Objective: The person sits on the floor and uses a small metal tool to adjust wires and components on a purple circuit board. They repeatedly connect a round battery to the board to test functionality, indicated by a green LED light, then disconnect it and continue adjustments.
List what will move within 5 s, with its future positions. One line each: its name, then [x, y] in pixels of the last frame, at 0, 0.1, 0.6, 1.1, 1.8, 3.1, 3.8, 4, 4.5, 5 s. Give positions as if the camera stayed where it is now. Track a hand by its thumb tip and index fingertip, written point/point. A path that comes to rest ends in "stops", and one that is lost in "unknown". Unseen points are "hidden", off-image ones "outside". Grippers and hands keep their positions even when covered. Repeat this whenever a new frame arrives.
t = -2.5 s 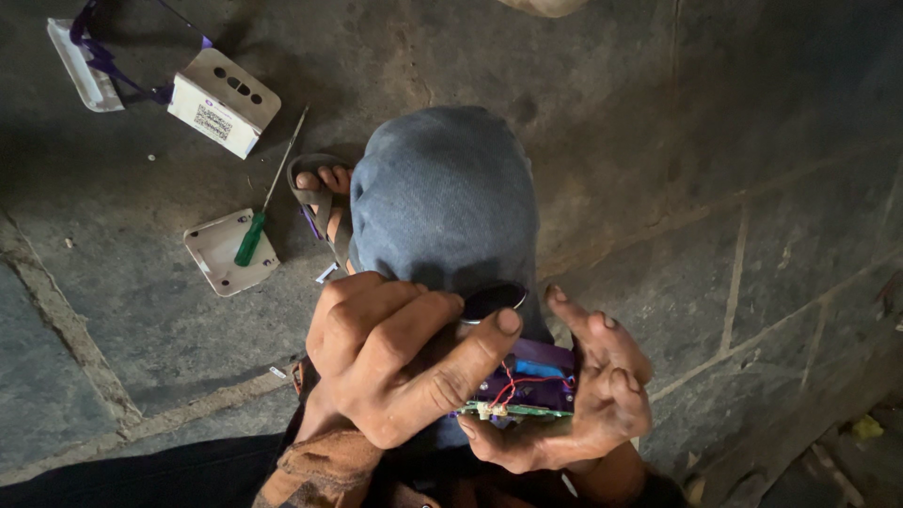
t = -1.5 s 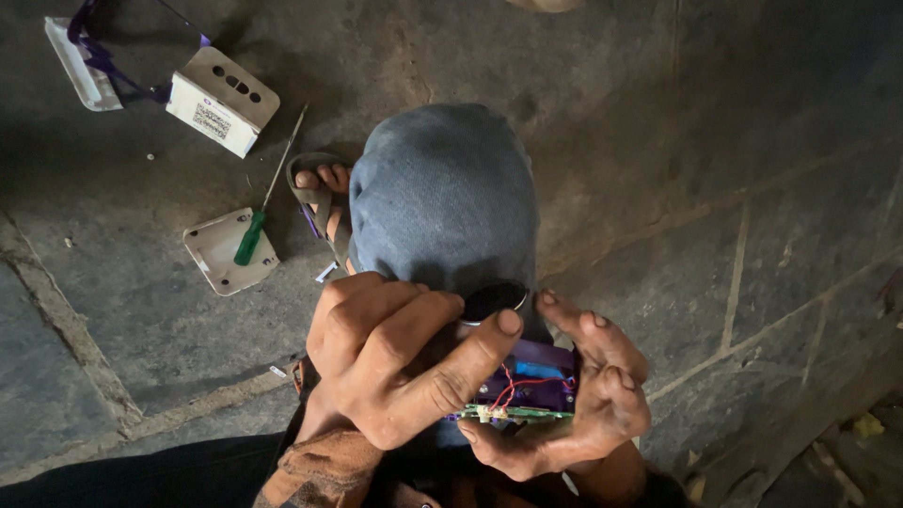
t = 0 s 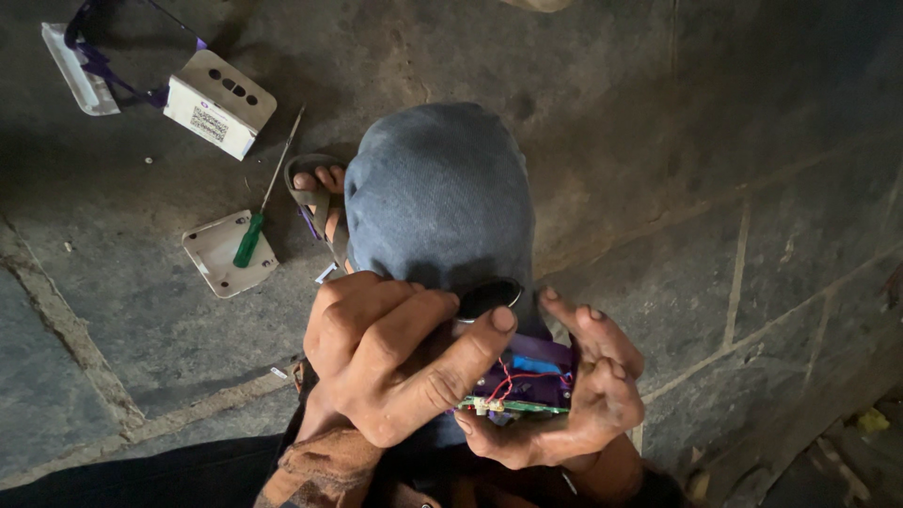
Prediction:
small round black speaker: [485, 299] [486, 299] [478, 312] [477, 304] [482, 301] hidden [489, 272] [489, 259] stops
left hand: [489, 328]/[510, 315] [491, 329]/[511, 315] [476, 346]/[504, 327] [474, 359]/[497, 321] [488, 344]/[507, 318] unknown
right hand: [469, 412]/[626, 371] [471, 411]/[628, 367] [462, 422]/[604, 374] [464, 385]/[497, 398] [586, 420]/[656, 345] [506, 265]/[501, 239] [551, 244]/[547, 215] [556, 240]/[553, 207] stops

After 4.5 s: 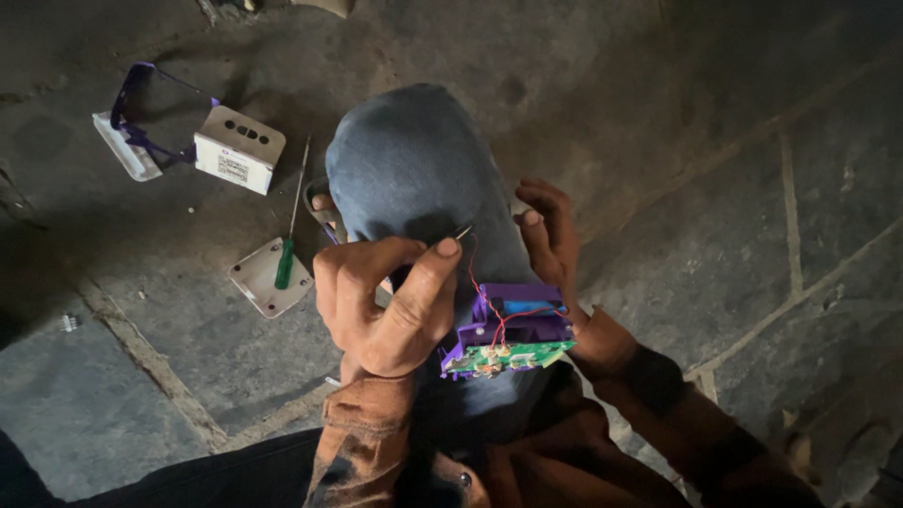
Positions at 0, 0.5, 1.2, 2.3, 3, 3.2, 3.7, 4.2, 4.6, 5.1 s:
small round black speaker: [439, 236] [441, 235] [437, 236] [429, 240] [432, 242] [428, 236] [431, 240] [429, 233] [423, 237] [420, 237]
left hand: [452, 248]/[455, 243] [452, 251]/[457, 244] [441, 248]/[453, 243] [442, 257]/[447, 248] [439, 250]/[447, 246] [438, 250]/[444, 244] [445, 250]/[443, 245] [430, 254]/[436, 242] [435, 277]/[435, 244] [428, 266]/[430, 240]

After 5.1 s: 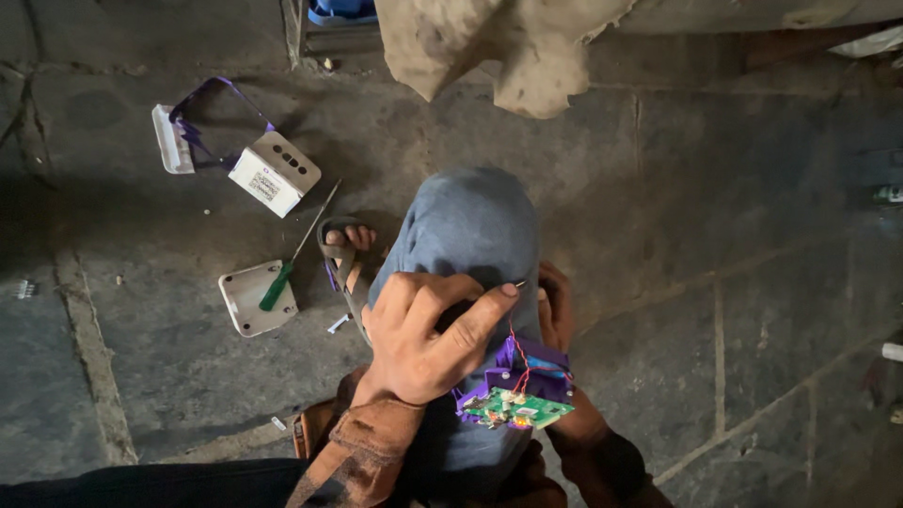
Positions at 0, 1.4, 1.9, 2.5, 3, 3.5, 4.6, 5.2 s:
small round black speaker: [495, 285] [492, 291] [500, 312] [509, 331] [489, 376] outside hidden outside
purple circuit board assembly: [518, 387] [513, 388] [515, 396] [526, 401] [526, 404] [560, 407] [508, 420] [465, 458]
left hand: [487, 310]/[512, 288] [488, 314]/[513, 291] [494, 315]/[508, 303] [496, 363]/[523, 296] [483, 405]/[484, 354] outside outside outside/[399, 507]
right hand: [541, 291]/[532, 269] [494, 448]/[573, 382] [505, 441]/[590, 379] [514, 445]/[606, 392] [519, 456]/[584, 398] [542, 466]/[604, 381] [500, 454]/[512, 401] outside/[482, 431]

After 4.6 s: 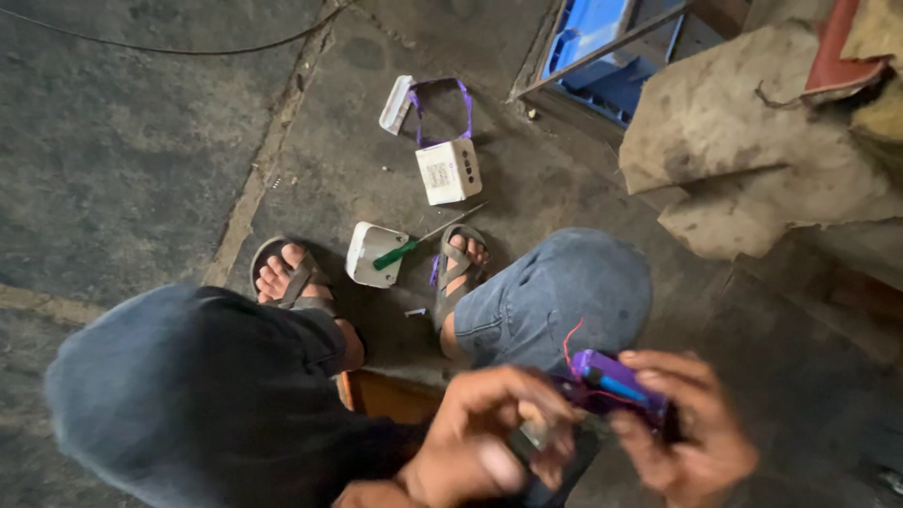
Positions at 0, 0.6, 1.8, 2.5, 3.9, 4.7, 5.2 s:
small round black speaker: hidden [578, 430] [586, 435] [590, 437] [590, 437] [589, 438] [503, 387]
purple circuit board assembly: [615, 391] [606, 403] [632, 394] [639, 383] [642, 380] [643, 377] [625, 375]
left hand: [509, 457]/[559, 411] [565, 469]/[573, 387] [561, 455]/[568, 390] [564, 458]/[573, 387] [551, 455]/[562, 394] [563, 457]/[568, 384] [510, 415]/[503, 353]
right hand: [611, 408]/[646, 370] [625, 417]/[636, 372] [635, 458]/[673, 459] [647, 480]/[666, 462] [650, 478]/[673, 463] [640, 480]/[672, 470] [604, 438]/[644, 432]

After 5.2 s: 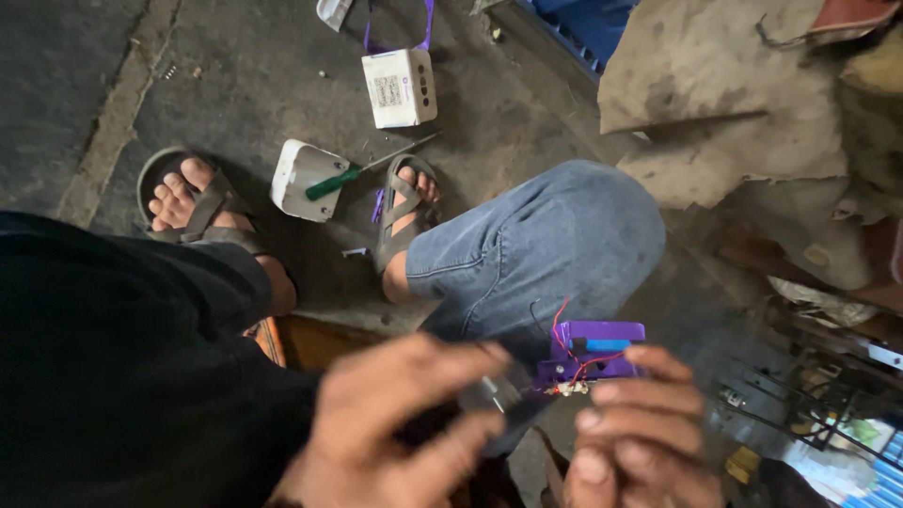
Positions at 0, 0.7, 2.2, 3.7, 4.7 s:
small round black speaker: [497, 391] [554, 268] [585, 273] [572, 275] [578, 281]
purple circuit board assembly: [593, 357] [567, 358] stops
left hand: [500, 423]/[501, 350] [536, 300]/[546, 219] [562, 296]/[574, 239] [544, 292]/[561, 241] [539, 309]/[571, 250]
right hand: [596, 442]/[648, 443] [572, 347]/[647, 278] [577, 343]/[669, 254] [576, 331]/[580, 326] [551, 316]/[581, 323]

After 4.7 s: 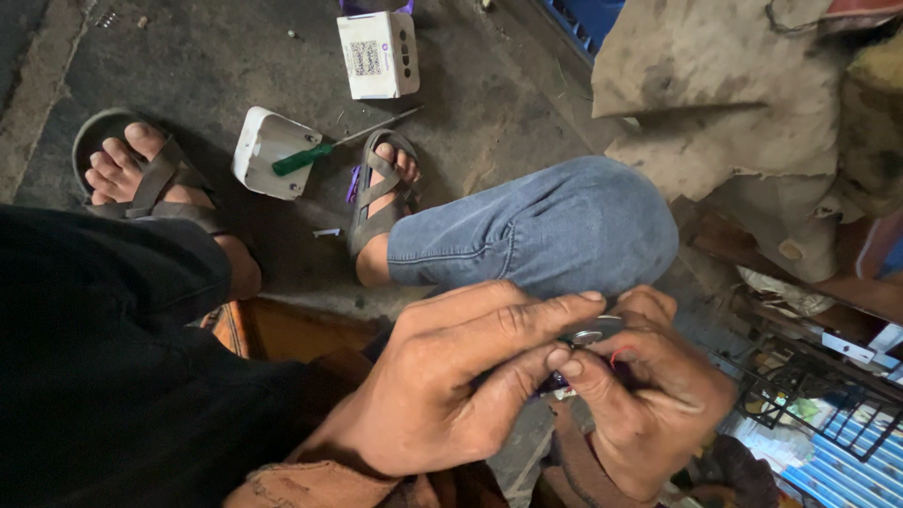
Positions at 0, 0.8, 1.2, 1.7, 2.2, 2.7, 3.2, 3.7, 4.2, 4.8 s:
small round black speaker: [588, 330] [583, 330] [580, 333] [565, 322] [559, 308] [577, 316] [574, 390] [568, 442] [401, 265] [284, 210]
purple circuit board assembly: [559, 381] [559, 381] [559, 381] [559, 381] [559, 381] [559, 381] [564, 339] [578, 354] [503, 338] [613, 344]
left hand: [542, 356]/[582, 296] [546, 363]/[578, 293] [554, 367]/[573, 302] [539, 357]/[559, 281] [539, 343]/[545, 268] [555, 348]/[567, 279] [561, 402]/[573, 365] [547, 434]/[535, 425] [387, 272]/[396, 265] [212, 185]/[355, 194]
right hand: [551, 351]/[584, 358] [572, 353]/[579, 347] [567, 356]/[580, 351] [566, 360]/[577, 343] [579, 342]/[585, 333] [578, 338]/[596, 316] [582, 409]/[604, 372] [569, 447]/[583, 447] [678, 396]/[699, 352] [645, 392]/[706, 342]

